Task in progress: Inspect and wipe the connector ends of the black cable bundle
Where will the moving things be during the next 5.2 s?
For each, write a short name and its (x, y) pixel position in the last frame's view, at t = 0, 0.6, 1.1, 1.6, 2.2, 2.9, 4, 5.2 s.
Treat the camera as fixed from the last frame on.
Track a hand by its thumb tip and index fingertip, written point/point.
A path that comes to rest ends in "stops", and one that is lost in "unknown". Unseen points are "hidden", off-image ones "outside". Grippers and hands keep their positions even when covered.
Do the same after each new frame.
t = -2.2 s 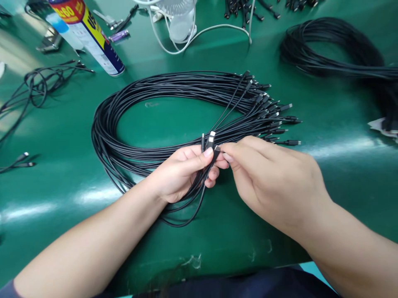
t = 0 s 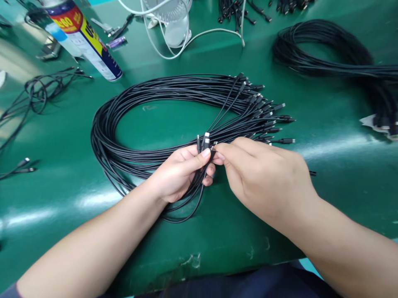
small bunch of black USB cables: (205, 151) (206, 152) (206, 152) (207, 152) (208, 153) (207, 160) (204, 155) (204, 157)
thin black hand tool: (313, 174) (320, 175) (326, 174) (331, 175) (238, 155) (263, 139) (257, 158) (267, 156)
left hand: (219, 153)/(216, 161) (219, 153)/(220, 158) (218, 154)/(221, 158) (219, 154)/(221, 161) (219, 157)/(223, 174) (214, 163)/(222, 175) (214, 160)/(221, 175) (212, 161)/(222, 174)
right hand: (228, 156)/(220, 157) (231, 156)/(219, 154) (233, 156)/(218, 150) (239, 156)/(220, 152) (217, 154)/(218, 169) (235, 141)/(231, 142) (226, 157)/(218, 158) (234, 156)/(229, 164)

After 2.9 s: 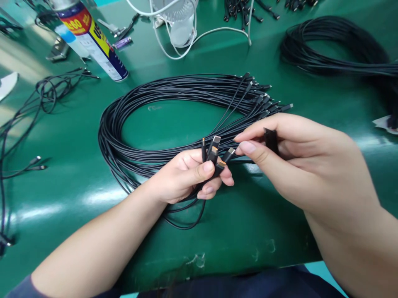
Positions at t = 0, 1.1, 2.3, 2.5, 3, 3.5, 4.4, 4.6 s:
thin black hand tool: (271, 141) (265, 160) (276, 159) (274, 158) (252, 158) (252, 149) (228, 158) (228, 159)
left hand: (221, 164)/(228, 176) (221, 162)/(227, 176) (219, 162)/(228, 175) (221, 162)/(228, 172) (228, 168)/(224, 169) (233, 170)/(227, 167) (233, 169)/(222, 161) (233, 168)/(223, 161)
right hand: (242, 143)/(239, 143) (233, 159)/(225, 159) (241, 157)/(236, 166) (241, 158)/(236, 167) (222, 164)/(218, 166) (225, 150)/(228, 161) (240, 158)/(228, 160) (240, 157)/(228, 160)

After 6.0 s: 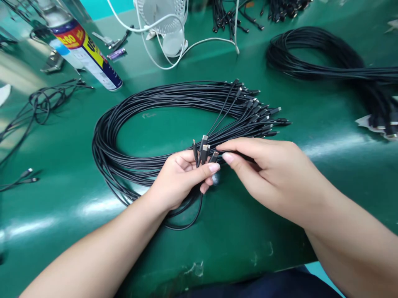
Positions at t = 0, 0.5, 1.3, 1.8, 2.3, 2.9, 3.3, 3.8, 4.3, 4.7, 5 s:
thin black hand tool: (246, 158) (249, 147) (247, 156) (251, 151) (238, 154) (244, 154) (241, 151) (251, 147) (246, 147) (234, 145) (221, 159)
left hand: (226, 169)/(217, 168) (229, 173)/(217, 172) (229, 174)/(218, 171) (230, 176)/(215, 173) (228, 175)/(217, 171) (228, 177)/(219, 168) (222, 165)/(216, 160) (227, 172)/(223, 176) (222, 165)/(225, 172) (217, 163)/(222, 171) (212, 157)/(219, 163)
right hand: (231, 158)/(217, 156) (227, 146)/(226, 156) (225, 155)/(220, 161) (228, 151)/(228, 159) (220, 152)/(224, 164) (220, 154)/(219, 161) (223, 151)/(224, 161) (227, 142)/(227, 149) (221, 151)/(227, 165) (224, 149)/(222, 154) (231, 154)/(221, 154)

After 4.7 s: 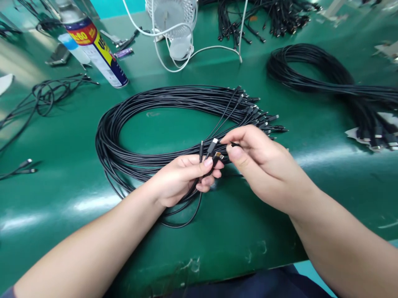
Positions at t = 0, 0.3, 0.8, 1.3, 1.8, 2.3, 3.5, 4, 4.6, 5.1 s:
thin black hand tool: (236, 147) (223, 159) (221, 160) (303, 171) (309, 170) (315, 169) (305, 167) (306, 167) (237, 154) (261, 138)
left hand: (220, 162)/(222, 170) (214, 157)/(221, 163) (216, 157)/(220, 166) (218, 157)/(222, 163) (217, 158)/(220, 163) (217, 158)/(219, 164) (216, 158)/(220, 163) (216, 158)/(219, 162) (217, 159)/(218, 167) (222, 161)/(223, 171)
right hand: (227, 149)/(224, 154) (232, 155)/(222, 154) (225, 155)/(220, 152) (229, 155)/(219, 152) (229, 155)/(219, 152) (229, 156)/(218, 151) (230, 155)/(216, 152) (229, 156)/(216, 153) (221, 153)/(215, 149) (241, 137)/(234, 132)

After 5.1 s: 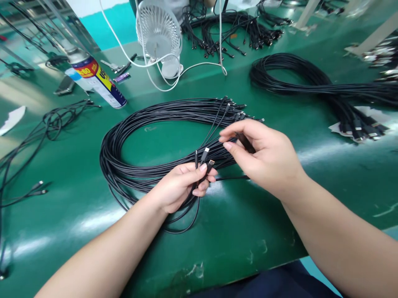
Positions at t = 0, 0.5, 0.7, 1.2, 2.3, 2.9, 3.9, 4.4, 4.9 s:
thin black hand tool: (246, 142) (228, 158) (229, 160) hidden (282, 168) (286, 168) (287, 170) stops
left hand: (213, 166)/(217, 176) (213, 168)/(215, 181) (215, 169)/(216, 178) (207, 164)/(214, 168) (209, 163)/(211, 169) (209, 164)/(213, 168) (209, 165)/(210, 174) stops
right hand: (228, 143)/(222, 139) (212, 160)/(213, 168) (214, 158)/(216, 167) (221, 164)/(213, 166) (222, 161)/(211, 160) (223, 161)/(211, 160) (222, 163)/(212, 163) stops

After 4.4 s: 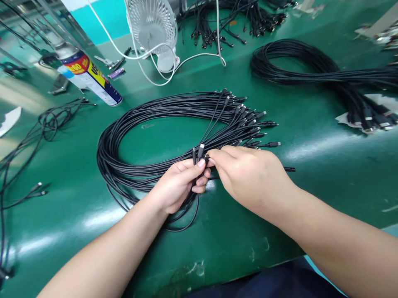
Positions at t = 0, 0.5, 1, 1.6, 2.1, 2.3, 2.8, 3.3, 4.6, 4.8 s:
thin black hand tool: (289, 169) (292, 168) (227, 160) (250, 128) (230, 156) (232, 154) (234, 151) (231, 158) (292, 171) (291, 171)
left hand: (210, 163)/(211, 173) (209, 163)/(210, 171) (213, 167)/(211, 176) (213, 166)/(217, 172) (212, 165)/(216, 170) (203, 158)/(208, 162) (216, 169)/(221, 175) (212, 168)/(217, 177) (209, 165)/(213, 169) (209, 165)/(214, 168)
right hand: (221, 161)/(213, 161) (224, 161)/(211, 159) (208, 161)/(208, 163) (234, 129)/(232, 137) (209, 154)/(211, 162) (214, 153)/(217, 164) (209, 151)/(212, 157) (206, 164)/(209, 173) (221, 164)/(212, 164) (222, 164)/(211, 163)

